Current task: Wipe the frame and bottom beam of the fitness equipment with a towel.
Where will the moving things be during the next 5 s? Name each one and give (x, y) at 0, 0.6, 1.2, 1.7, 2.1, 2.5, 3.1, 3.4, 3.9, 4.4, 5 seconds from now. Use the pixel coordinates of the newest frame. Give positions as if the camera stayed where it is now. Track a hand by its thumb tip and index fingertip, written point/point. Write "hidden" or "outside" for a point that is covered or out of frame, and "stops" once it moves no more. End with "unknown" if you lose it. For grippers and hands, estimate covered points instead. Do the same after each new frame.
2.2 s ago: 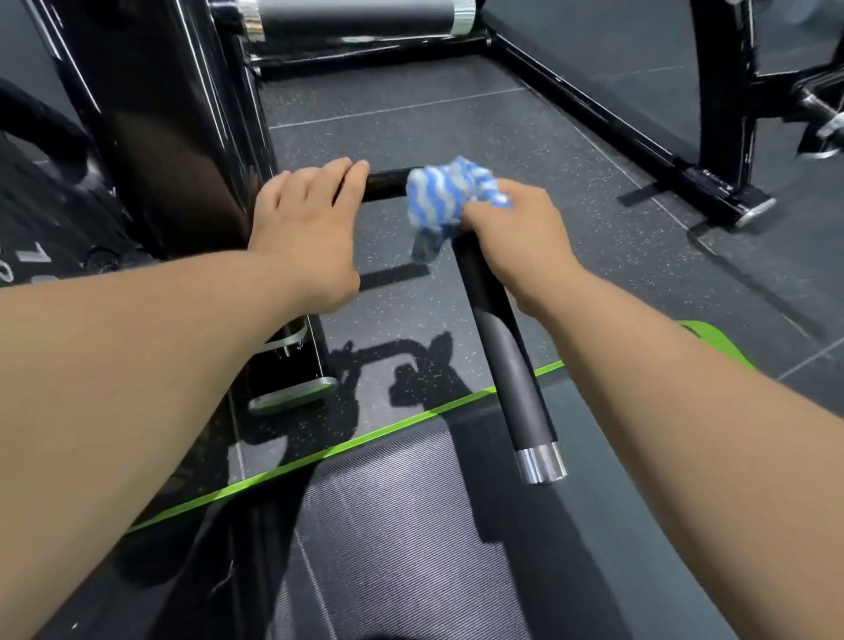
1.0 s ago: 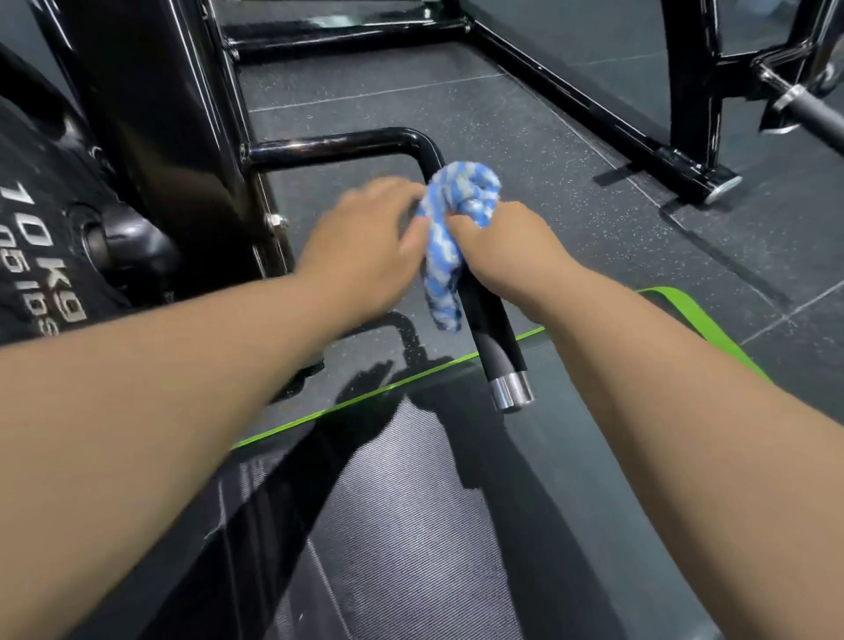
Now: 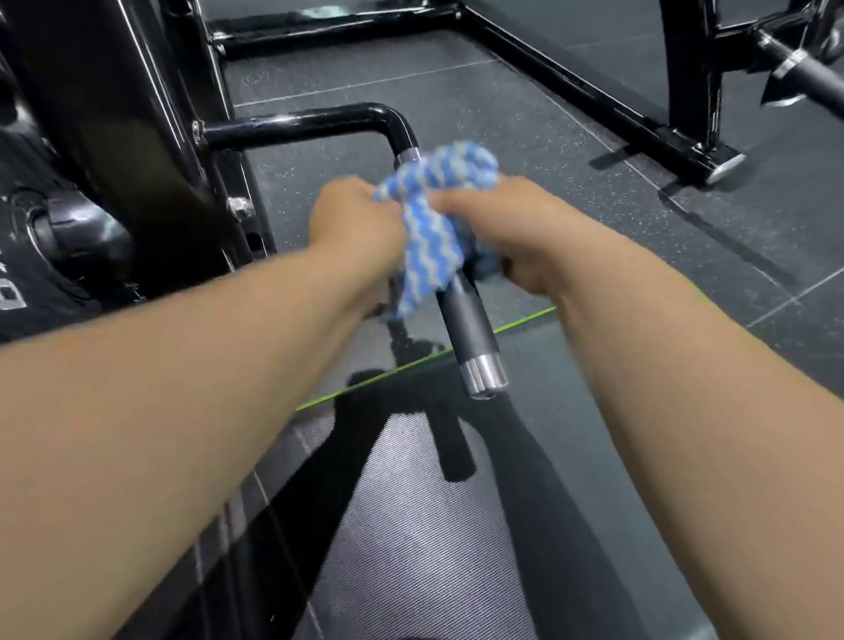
blue and white zigzag towel: (435, 218) (451, 275) (493, 380) (493, 407) (573, 336) (810, 202) hidden hidden hidden outside outside
left hand: (390, 204)/(397, 215) (434, 312)/(439, 308) (468, 400)/(452, 401) (441, 396)/(456, 381) (513, 336)/(517, 343) (719, 76)/(643, 109) unknown
right hand: (423, 202)/(435, 218) (443, 248)/(439, 287) (491, 362)/(485, 401) (526, 418)/(504, 414) (546, 364)/(582, 302) (818, 86)/(814, 263) unknown

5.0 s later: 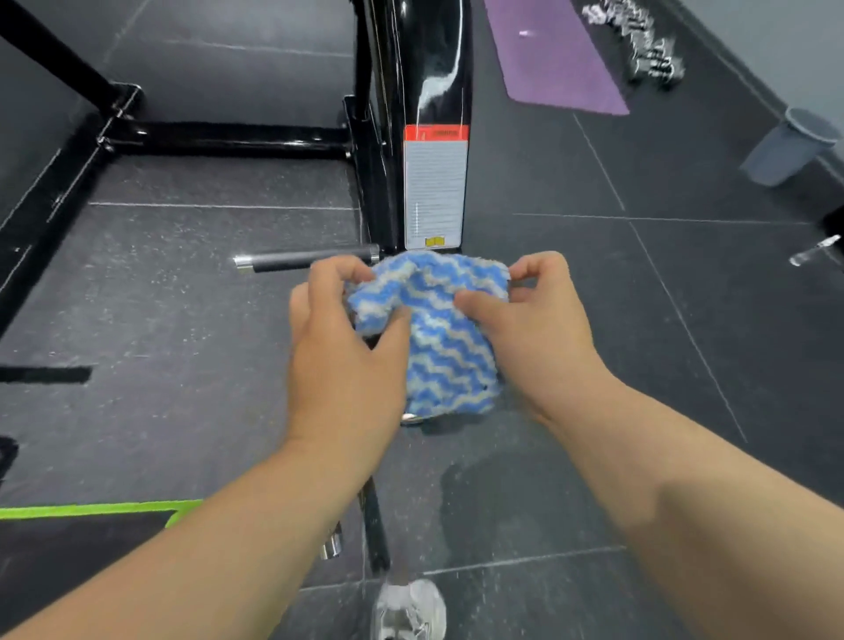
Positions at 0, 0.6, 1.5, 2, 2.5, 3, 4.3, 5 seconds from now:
blue and white zigzag towel: (438, 333) outside outside outside outside outside outside outside
left hand: (407, 304)/(383, 284) outside outside outside outside outside outside outside
right hand: (454, 288)/(503, 276) outside outside outside outside outside outside outside

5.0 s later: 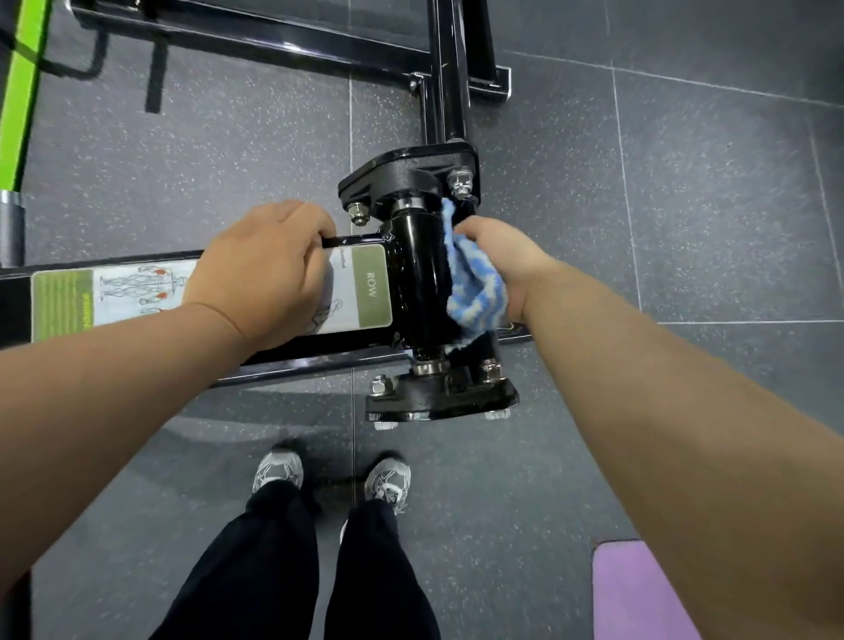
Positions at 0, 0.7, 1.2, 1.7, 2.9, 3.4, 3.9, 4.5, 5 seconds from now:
blue and white zigzag towel: (471, 284) (455, 263) (482, 299) (483, 300) (403, 117) (403, 142) (403, 163) (417, 156) (468, 144)
left hand: (314, 240)/(327, 239) (327, 235)/(344, 233) (328, 233)/(343, 232) (391, 236)/(392, 213) (389, 127)/(389, 135) unknown
right hand: (448, 240)/(449, 252) (463, 316)/(458, 324) (516, 350)/(480, 356) (500, 347)/(483, 358) (502, 113)/(480, 117) (485, 148)/(484, 144) (448, 165)/(438, 179) (475, 183)/(462, 181) (492, 165)/(472, 179)

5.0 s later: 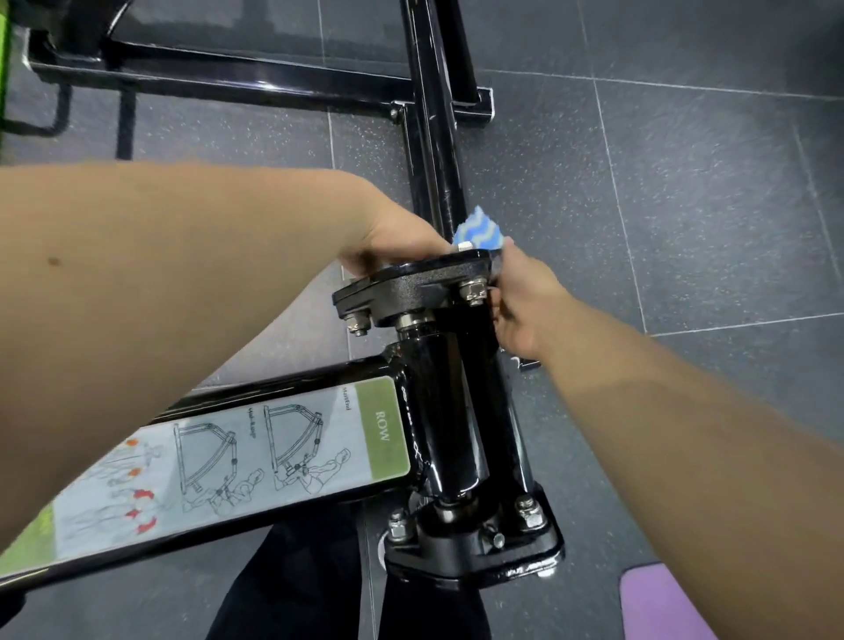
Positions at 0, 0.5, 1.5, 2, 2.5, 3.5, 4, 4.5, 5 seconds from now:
blue and white zigzag towel: (475, 234) (384, 251) (347, 321) (310, 367) (321, 442) (260, 442) (149, 475) (144, 471) (55, 481)
left hand: (454, 278)/(443, 304) (381, 279)/(345, 292) (332, 328)/(327, 312) (267, 458)/(241, 432) (276, 504)/(341, 474) (39, 432)/(97, 396) outside/(35, 411) outside/(14, 395) outside
right hand: (498, 239)/(479, 259) (467, 198)/(440, 232) (469, 250)/(453, 249) (473, 266)/(456, 243) (387, 409)/(283, 367) (305, 469)/(315, 378) (178, 476)/(192, 388) (168, 481)/(187, 385) (8, 495)/(63, 397)

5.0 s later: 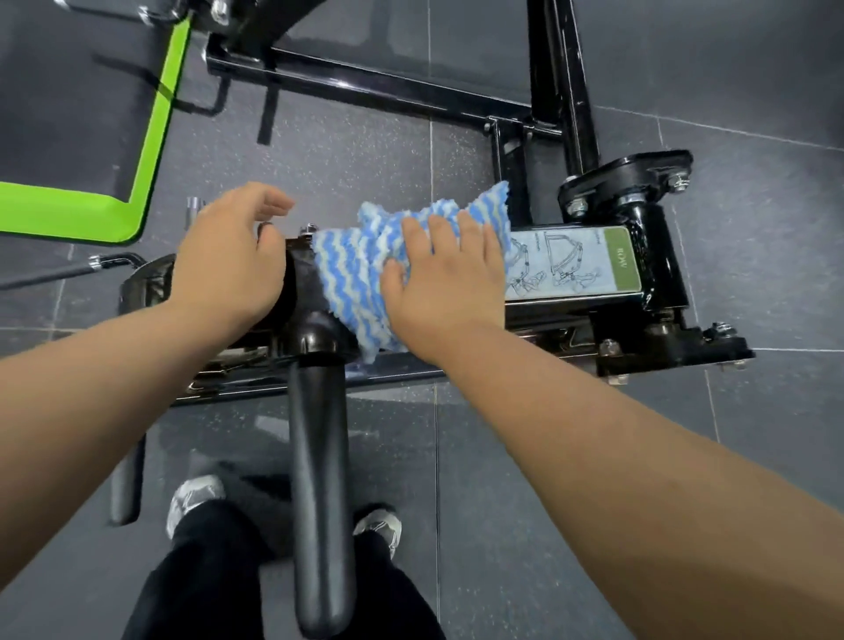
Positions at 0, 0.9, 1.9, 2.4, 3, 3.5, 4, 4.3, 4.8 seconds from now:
blue and white zigzag towel: (402, 264) (132, 291) (113, 311) (191, 298) (364, 278) (398, 269) (415, 295) (373, 311) (402, 273)
left hand: (257, 223)/(285, 201) (58, 247)/(109, 242) (116, 272)/(140, 235) (263, 221)/(241, 264) (445, 220)/(436, 248) (493, 217)/(464, 251) (488, 239)/(474, 268) (458, 273)/(459, 296) (468, 243)/(463, 244)
right hand: (393, 257)/(410, 211) (95, 310)/(118, 260) (91, 318)/(135, 212) (466, 206)/(465, 233) (556, 191)/(567, 166) (584, 197)/(664, 184) (588, 206)/(661, 189) (592, 209)/(660, 189) (597, 221)/(627, 183)

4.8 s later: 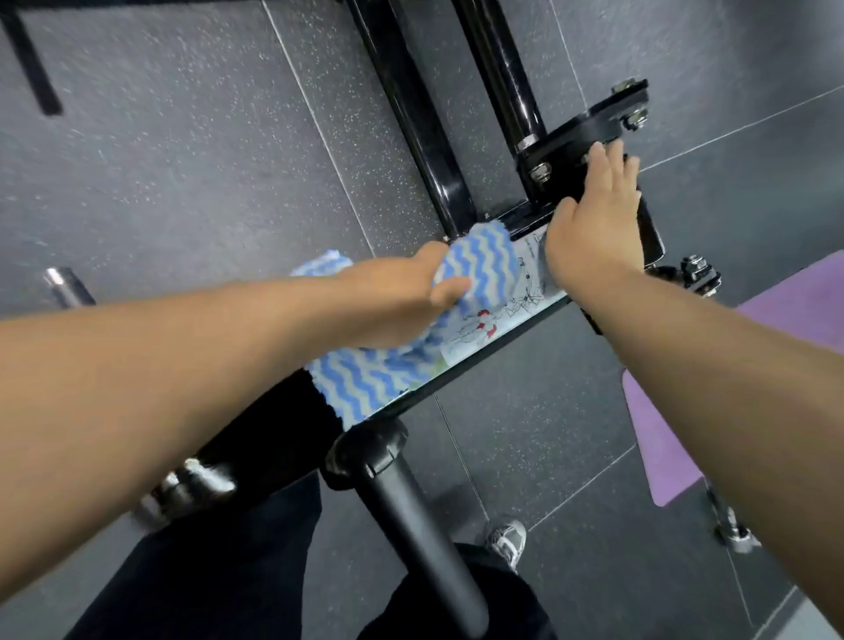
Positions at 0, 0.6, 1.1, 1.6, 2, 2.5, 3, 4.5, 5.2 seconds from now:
blue and white zigzag towel: (402, 323) (256, 404) (230, 422) (197, 427) (196, 483) (180, 490) (260, 438) (325, 380) (103, 499)
left hand: (466, 279)/(446, 261) (276, 385)/(266, 339) (240, 364)/(226, 415) (199, 400)/(212, 361) (219, 518)/(210, 465) (199, 513)/(184, 468) (296, 446)/(329, 391) (109, 472)/(128, 417) (35, 522)/(46, 486)
right hand: (578, 198)/(595, 140) (352, 202)/(333, 211) (284, 267)/(278, 276) (265, 358)/(265, 366) (328, 435)/(312, 435) (501, 415)/(478, 408) (507, 405)/(481, 391) (358, 408)/(322, 373) (134, 532)/(58, 501)

